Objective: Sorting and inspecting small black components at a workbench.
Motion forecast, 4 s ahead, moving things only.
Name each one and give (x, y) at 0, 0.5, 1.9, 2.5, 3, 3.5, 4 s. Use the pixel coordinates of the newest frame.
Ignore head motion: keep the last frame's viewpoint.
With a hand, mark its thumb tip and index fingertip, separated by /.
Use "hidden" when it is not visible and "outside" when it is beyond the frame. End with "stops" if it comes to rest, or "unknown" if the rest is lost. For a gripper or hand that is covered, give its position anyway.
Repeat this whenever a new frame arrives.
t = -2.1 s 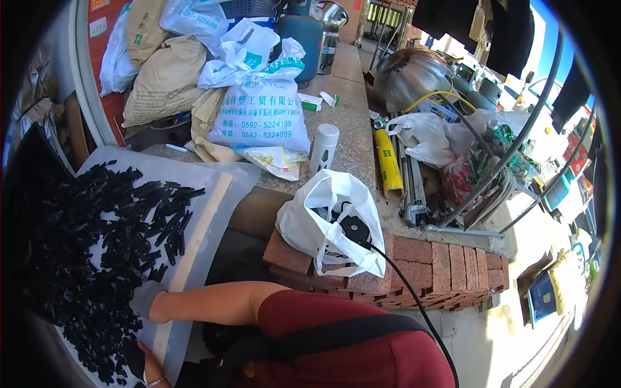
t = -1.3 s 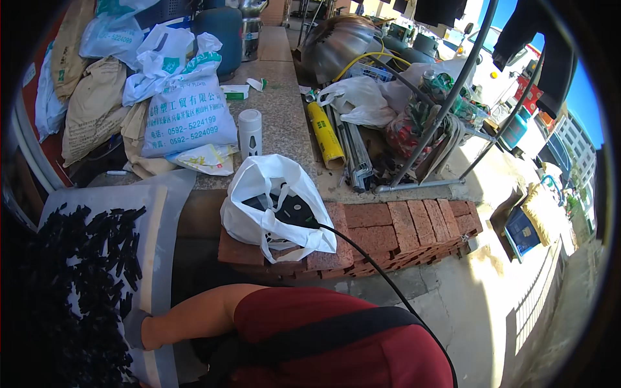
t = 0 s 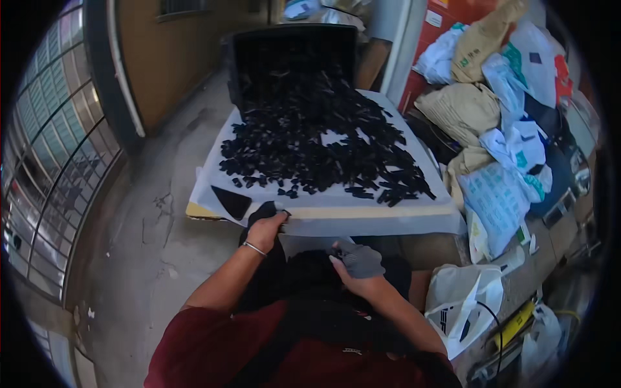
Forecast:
long black plastic piece: hidden hidden hidden hidden hidden (329, 189) (341, 195)
left hand: (284, 211)/(287, 221) (251, 254)/(261, 253) (271, 251)/(271, 252) (308, 196)/(307, 191) (308, 191)/(304, 185) (303, 197)/(310, 198) (317, 196)/(322, 198)
right hand: (333, 260)/(337, 247) (254, 257)/(253, 250) (282, 269)/(286, 261) (339, 183)/(341, 176) (344, 172)/(348, 161) (332, 196)/(336, 193) (339, 199)/(339, 197)

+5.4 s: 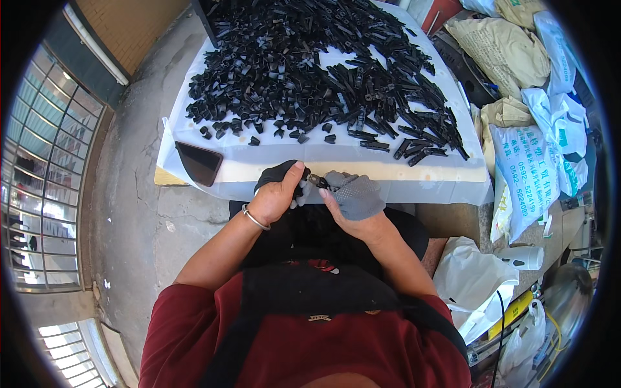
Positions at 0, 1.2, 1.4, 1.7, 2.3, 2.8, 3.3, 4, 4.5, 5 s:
long black plastic piece: (375, 145) (370, 145) (363, 145) (359, 154) (324, 188) (320, 185) (319, 189) hidden hidden hidden
long black plastic piece: (362, 136) (362, 136) (362, 136) (362, 136) (362, 136) (362, 136) (362, 136) (349, 141) (327, 197) (322, 191)
left hand: (296, 165)/(301, 175) (294, 165)/(309, 166) (299, 175)/(310, 167) (309, 180)/(318, 168) (310, 178)/(319, 176) (299, 165)/(302, 176) (314, 176)/(314, 181) (299, 177)/(310, 172) (308, 201)/(314, 186) (298, 171)/(301, 174)
right hand: (324, 191)/(329, 180) (375, 153)/(379, 144) (378, 152)/(379, 144) (364, 163)/(367, 152) (323, 193)/(321, 182) (321, 195)/(325, 181) (325, 202)/(328, 188) (351, 148)/(358, 139) (312, 204)/(315, 188) (325, 196)/(329, 185)

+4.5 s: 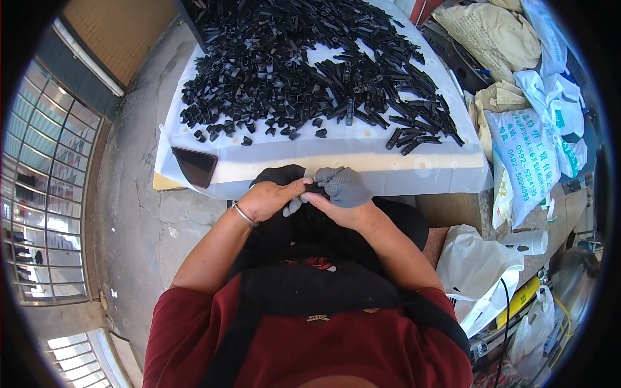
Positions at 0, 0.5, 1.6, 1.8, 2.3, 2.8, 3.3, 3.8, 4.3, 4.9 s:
long black plastic piece: hidden hidden hidden hidden hidden (339, 139) (334, 140) (312, 179) (308, 184) (312, 201)
left hand: (303, 197)/(308, 182) (290, 168)/(295, 171) (252, 71)/(248, 64) (273, 87)/(269, 77) (280, 102)/(283, 95) (286, 116)/(285, 105) (277, 121)/(280, 114) (303, 189)/(305, 176) (291, 170)/(297, 172) (304, 191)/(310, 187)
right hand: (306, 200)/(309, 184) (318, 190)/(322, 180) (335, 175)/(337, 164) (351, 126)/(348, 112) (362, 136)/(364, 128) (348, 151)/(352, 141) (338, 152)/(343, 144) (308, 188)/(313, 177) (315, 196)/(320, 184) (308, 209)/(311, 195)

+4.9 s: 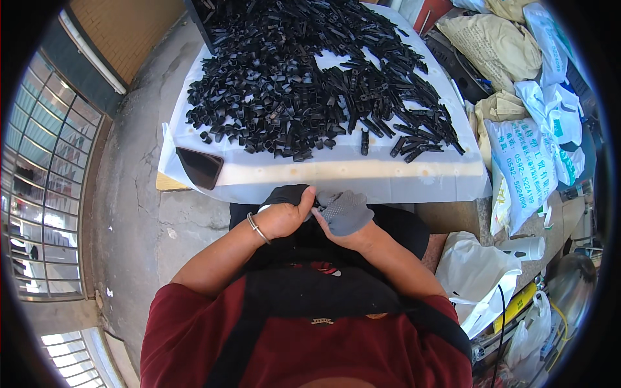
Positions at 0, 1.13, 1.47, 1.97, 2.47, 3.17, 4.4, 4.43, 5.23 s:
long black plastic piece: (365, 142) (304, 181) (286, 167) (228, 183) (260, 195) hidden hidden hidden hidden
left hand: (310, 193)/(315, 190) (302, 183)/(299, 172) (272, 170)/(292, 174) (219, 174)/(245, 173) (245, 180)/(259, 188) (278, 151)/(275, 138) (253, 129)/(264, 132) (253, 129)/(265, 131) (268, 139)/(276, 139)
right hand: (314, 211)/(316, 198) (302, 190)/(292, 175) (276, 187)/(281, 176) (226, 194)/(227, 180) (269, 204)/(275, 191) (299, 141)/(299, 136) (296, 134)/(299, 134) (296, 134)/(300, 133) (317, 137)/(322, 138)

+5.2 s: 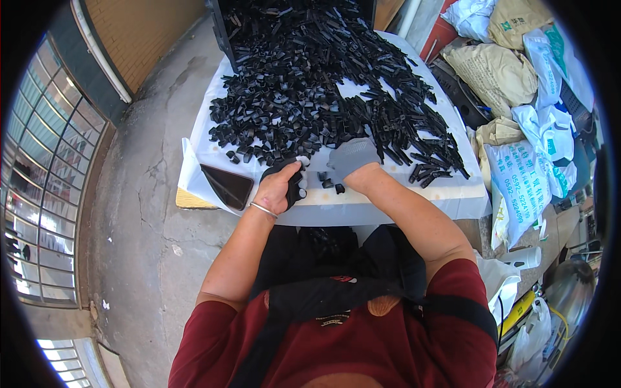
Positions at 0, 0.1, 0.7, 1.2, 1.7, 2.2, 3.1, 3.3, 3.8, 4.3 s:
long black plastic piece: hidden hidden (336, 195) (335, 202) (335, 204) (352, 201) (333, 211) (334, 210) (334, 215) hidden
handful of small black clips: (296, 178) (297, 180) hidden hidden (318, 201) (317, 201) hidden hidden hidden hidden
left hand: (297, 163)/(303, 163) (299, 167)/(305, 166) (328, 185)/(333, 188) (322, 200)/(328, 203) (311, 191)/(315, 200) (311, 192)/(310, 205) (321, 201)/(322, 206) (323, 201)/(321, 203) (326, 202)/(326, 208) (304, 207)/(313, 208)
right hand: (342, 164)/(345, 165) (344, 162)/(345, 161) (341, 198)/(342, 185) (336, 213)/(344, 202) (345, 210)/(346, 197) (355, 220)/(348, 205) (340, 225)/(345, 212) (340, 225)/(345, 212) (338, 226)/(341, 215) (345, 194)/(349, 187)

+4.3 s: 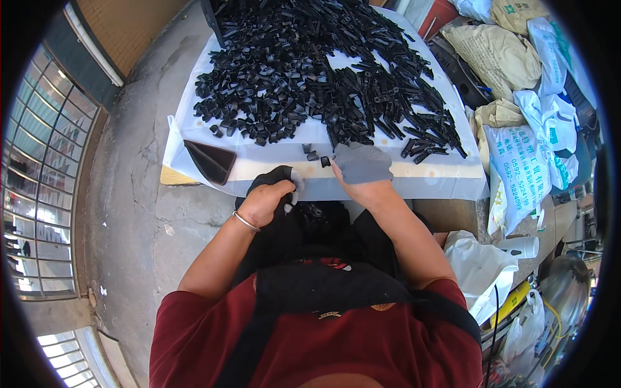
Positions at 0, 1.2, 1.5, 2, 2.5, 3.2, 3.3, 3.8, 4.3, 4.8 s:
long black plastic piece: hidden hidden hidden hidden hidden hidden hidden (327, 140) (336, 177) (324, 209)
left hand: (290, 181)/(300, 182) (306, 198)/(312, 185) (296, 168)/(304, 181) (302, 172)/(306, 180) (291, 182)/(302, 182) (283, 186)/(291, 173) (284, 188)/(293, 178) (292, 186)/(299, 183) (306, 195)/(308, 176) (315, 211)/(325, 176)
right hand: (333, 167)/(339, 161) (317, 189)/(326, 182) (318, 188)/(321, 177) (322, 197)/(325, 185) (330, 166)/(332, 161) (315, 102)/(312, 96) (320, 89)/(318, 78) (331, 144)/(331, 132) (348, 199)/(335, 189) (321, 219)/(316, 201)

